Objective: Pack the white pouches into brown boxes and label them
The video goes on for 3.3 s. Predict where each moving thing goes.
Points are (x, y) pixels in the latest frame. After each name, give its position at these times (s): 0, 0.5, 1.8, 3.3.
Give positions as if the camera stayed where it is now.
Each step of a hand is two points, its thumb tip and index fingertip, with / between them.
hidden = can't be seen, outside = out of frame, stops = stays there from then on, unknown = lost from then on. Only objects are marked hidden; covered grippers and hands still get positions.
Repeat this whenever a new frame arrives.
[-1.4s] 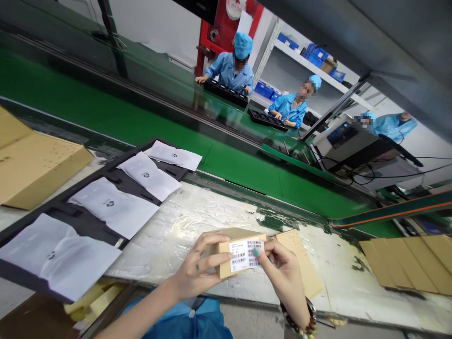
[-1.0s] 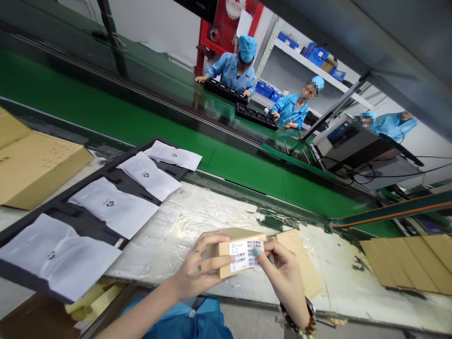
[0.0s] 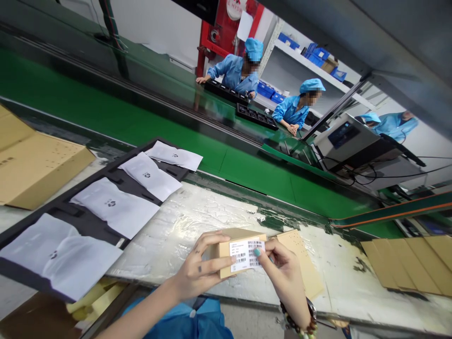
right hand: (259, 251)/(259, 259) (259, 249)/(258, 258) (259, 250)/(259, 259) (266, 262)/(274, 237)

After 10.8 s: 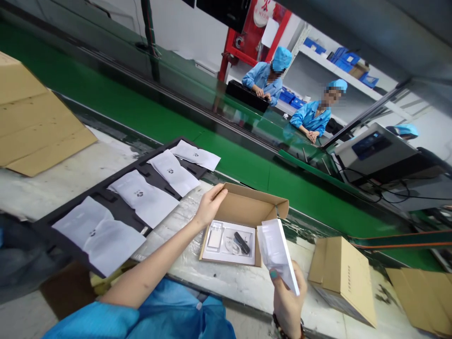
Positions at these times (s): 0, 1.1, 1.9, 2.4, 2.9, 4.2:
brown cardboard box: (234, 232) (243, 229) (240, 227) (240, 227) (240, 227) (244, 223)
white molded insert tray: (277, 252) (236, 231) (239, 228) (239, 228) (239, 228) hidden
white pouch: (97, 234) (102, 249) (212, 254) (228, 252) (219, 260) (232, 227)
left hand: (228, 189)/(231, 190) (84, 235)/(110, 219) (192, 272)/(194, 250) (223, 256)/(218, 259) (212, 269)/(222, 258) (231, 235)/(223, 214)
right hand: (269, 268)/(270, 263) (230, 245)/(228, 233) (192, 272)/(201, 243) (222, 270)/(225, 255) (229, 259)/(231, 257) (239, 215)/(235, 211)

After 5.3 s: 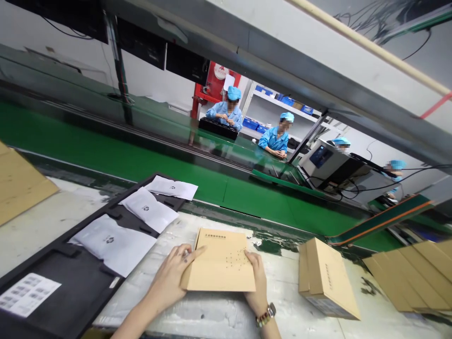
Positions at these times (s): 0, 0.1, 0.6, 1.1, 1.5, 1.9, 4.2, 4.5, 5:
brown cardboard box: (221, 261) (219, 264) (230, 229) (228, 234) (227, 237) (226, 236) (227, 257) stops
white barcode label: (28, 294) (28, 294) (28, 294) (28, 294) (28, 294) (28, 294) outside outside outside
left hand: (190, 275)/(203, 246) (187, 286)/(199, 255) (209, 211)/(209, 216) (207, 216)/(215, 212) (204, 225)/(212, 217) (206, 237)/(207, 220) outside outside outside
right hand: (245, 273)/(246, 251) (243, 285)/(244, 258) (254, 224)/(249, 229) (259, 229)/(253, 224) (256, 234)/(250, 227) (248, 260)/(261, 236) outside outside outside

